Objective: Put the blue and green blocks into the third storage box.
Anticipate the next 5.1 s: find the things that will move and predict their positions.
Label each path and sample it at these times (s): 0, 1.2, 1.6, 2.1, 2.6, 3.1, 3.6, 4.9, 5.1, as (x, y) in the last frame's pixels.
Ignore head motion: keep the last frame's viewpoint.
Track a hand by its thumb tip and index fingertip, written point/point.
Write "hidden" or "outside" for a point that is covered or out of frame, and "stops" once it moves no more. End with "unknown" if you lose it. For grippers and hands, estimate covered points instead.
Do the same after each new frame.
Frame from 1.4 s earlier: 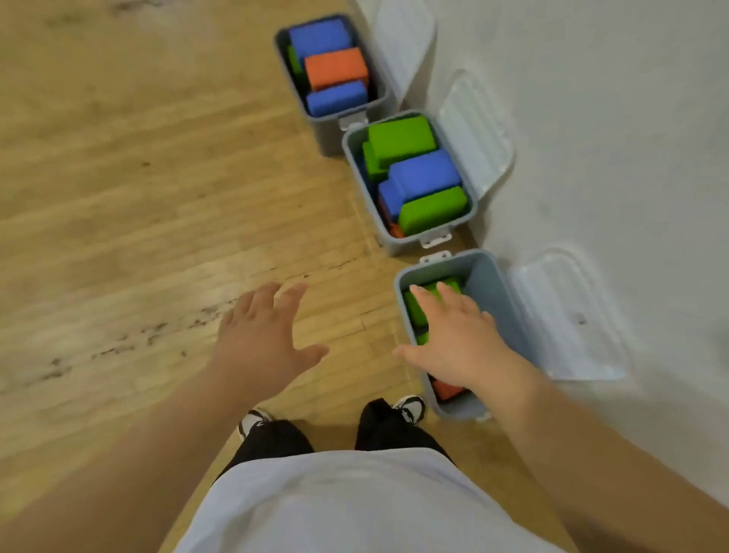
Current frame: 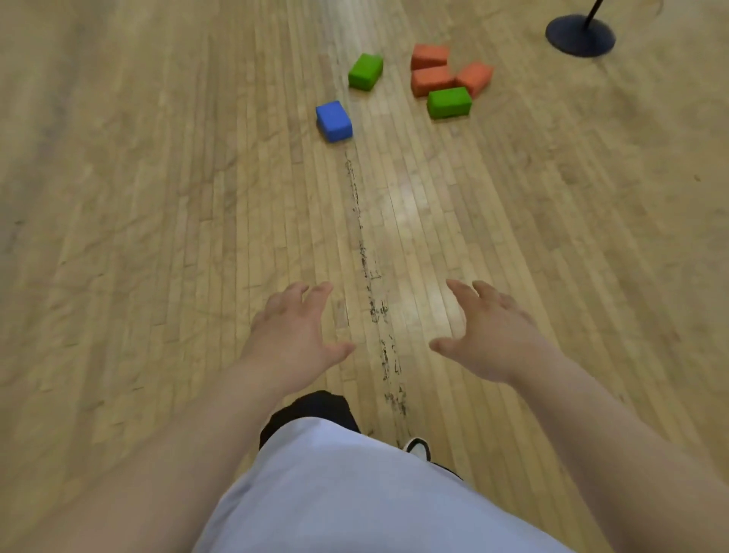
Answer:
blue foam block: (334, 121) (334, 121) (334, 121) (334, 121) (334, 121) (337, 108) (335, 68) (258, 4) outside
green foam block: (366, 72) (366, 72) (366, 72) (366, 72) (366, 72) (366, 72) (364, 75) (286, 2) outside
left hand: (355, 337)/(325, 276) (354, 58)/(333, 35) (348, 11)/outside outside (320, 87)/(301, 93) (341, 109)/(325, 118) (344, 74)/(328, 71) (277, 4)/(252, 6) outside
right hand: (428, 338)/(453, 273) (400, 53)/(407, 26) outside outside (338, 76)/(330, 72) (344, 101)/(335, 99) (361, 72)/(344, 66) (284, 2)/(261, 1) outside

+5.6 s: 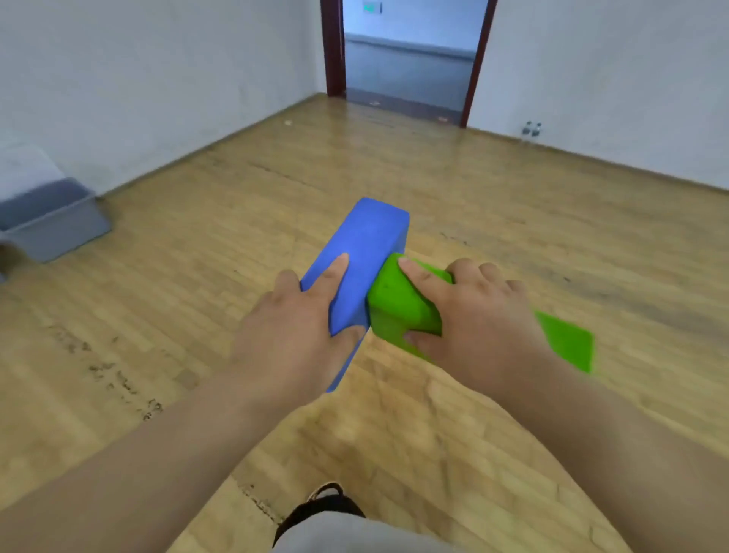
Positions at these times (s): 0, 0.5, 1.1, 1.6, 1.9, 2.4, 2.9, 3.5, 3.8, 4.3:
blue foam block: (359, 268) outside outside outside outside outside outside outside outside (42, 207)
green foam block: (473, 314) (159, 48) outside outside outside outside outside (8, 137) (47, 170) (94, 202)
left hand: (363, 319)/(338, 247) outside outside outside outside outside outside outside outside (24, 200)/(12, 200)
right hand: (402, 332)/(405, 247) (28, 85)/outside outside outside outside outside outside outside outside (40, 179)/(46, 169)

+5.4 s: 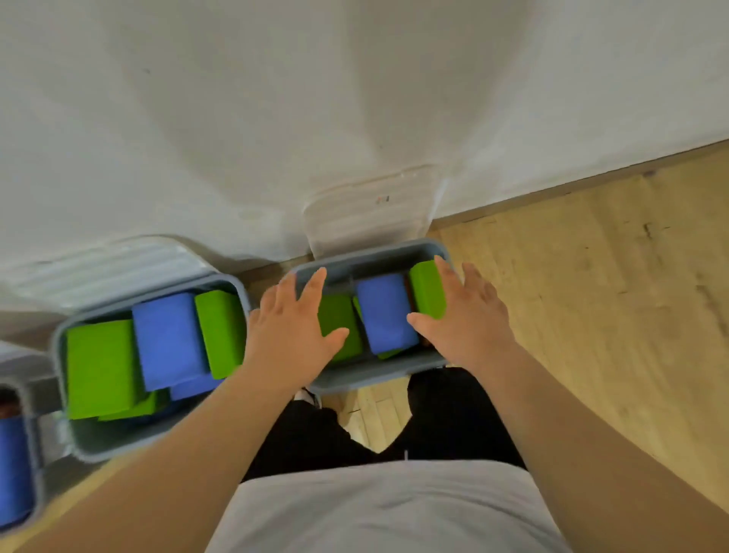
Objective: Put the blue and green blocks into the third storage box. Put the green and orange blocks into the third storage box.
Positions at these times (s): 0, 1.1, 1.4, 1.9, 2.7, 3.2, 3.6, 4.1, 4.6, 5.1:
left hand: (348, 323)/(316, 262) (497, 439)/(386, 389) outside outside unknown
right hand: (410, 311)/(442, 253) (569, 357)/(524, 259) outside/(437, 545) outside unknown

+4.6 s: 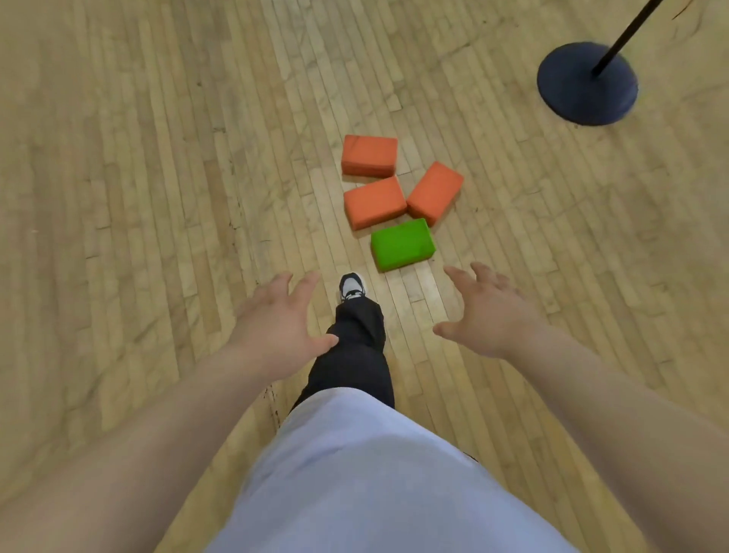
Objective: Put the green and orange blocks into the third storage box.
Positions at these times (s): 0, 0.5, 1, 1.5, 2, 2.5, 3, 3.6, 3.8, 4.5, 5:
green foam block: (402, 245) (402, 245) (406, 243) (410, 251) (379, 217) (307, 72) (393, 144) hidden hidden hidden hidden
orange foam block: (435, 193) (435, 193) (433, 190) (447, 195) (442, 199) (407, 85) (434, 49) hidden hidden hidden hidden
left hand: (339, 330)/(312, 265) (384, 208)/(372, 179) (411, 247)/(398, 222) (414, 251)/(406, 228) (386, 214)/(365, 193) (316, 69)/(272, 31) (418, 127)/(337, 127) unknown
right hand: (432, 323)/(450, 260) (421, 211)/(427, 184) (432, 215)/(408, 191) (439, 212)/(420, 194) (419, 200)/(405, 181) (381, 65)/(359, 24) (415, 82)/(338, 60) unknown

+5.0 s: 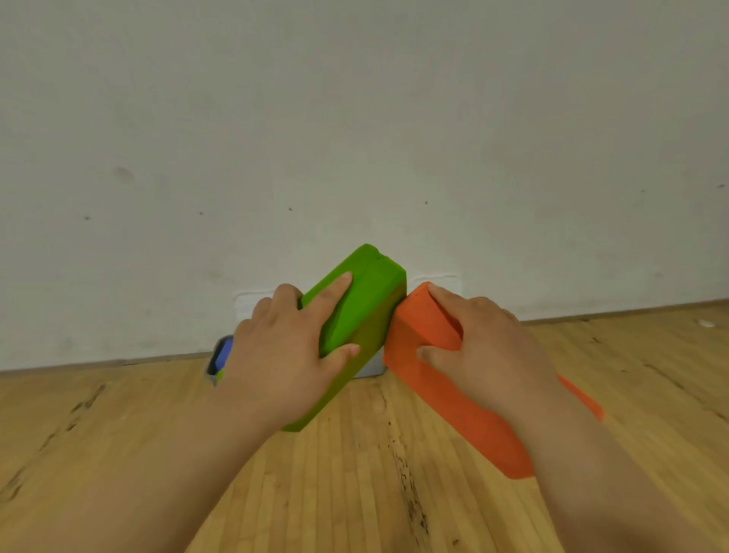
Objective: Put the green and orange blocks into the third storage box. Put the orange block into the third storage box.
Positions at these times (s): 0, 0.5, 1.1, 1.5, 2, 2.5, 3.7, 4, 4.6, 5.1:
green foam block: (345, 319) (396, 252) (420, 240) (416, 244) (413, 262) (405, 299) (419, 317) stops
orange foam block: (473, 382) (456, 275) (480, 237) (456, 250) (445, 272) (422, 318) hidden hidden (445, 255) hidden
left hand: (359, 337)/(340, 262) (398, 256)/(389, 223) (419, 243)/(405, 227) (416, 244)/(407, 234) (411, 265)/(399, 259) (402, 301)/(390, 298) (414, 282)/(406, 276) (416, 249)/(409, 241) (436, 254)/(419, 251) (474, 302)/(459, 311)
right hand: (421, 347)/(429, 277) (450, 265)/(466, 237) (473, 237)/(479, 219) (456, 250)/(465, 238) (444, 269)/(449, 265) (425, 310)/(432, 311) (428, 283)/(433, 279) (436, 248)/(441, 244) (451, 252)/(441, 248) (466, 290)/(441, 294)

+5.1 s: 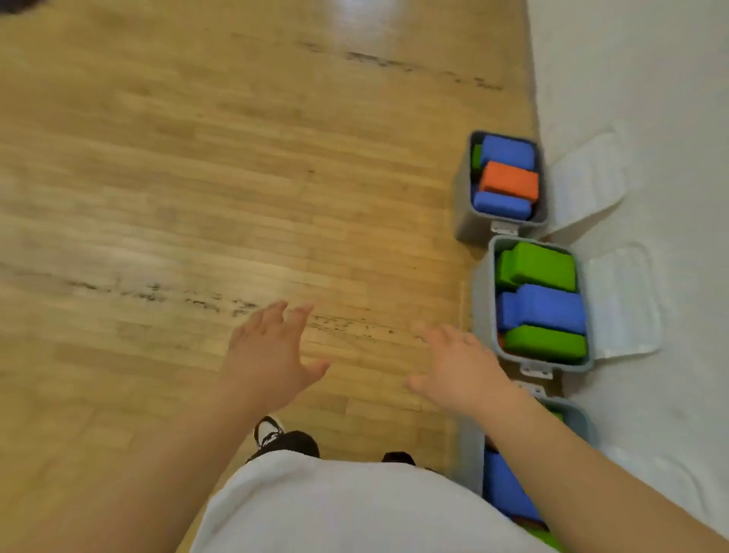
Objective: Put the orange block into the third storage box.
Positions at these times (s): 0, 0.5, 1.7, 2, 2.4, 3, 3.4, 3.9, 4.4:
left hand: (332, 354)/(307, 293) outside outside outside outside outside outside outside outside
right hand: (398, 377)/(421, 321) (54, 311)/(59, 255) outside outside outside outside outside outside outside

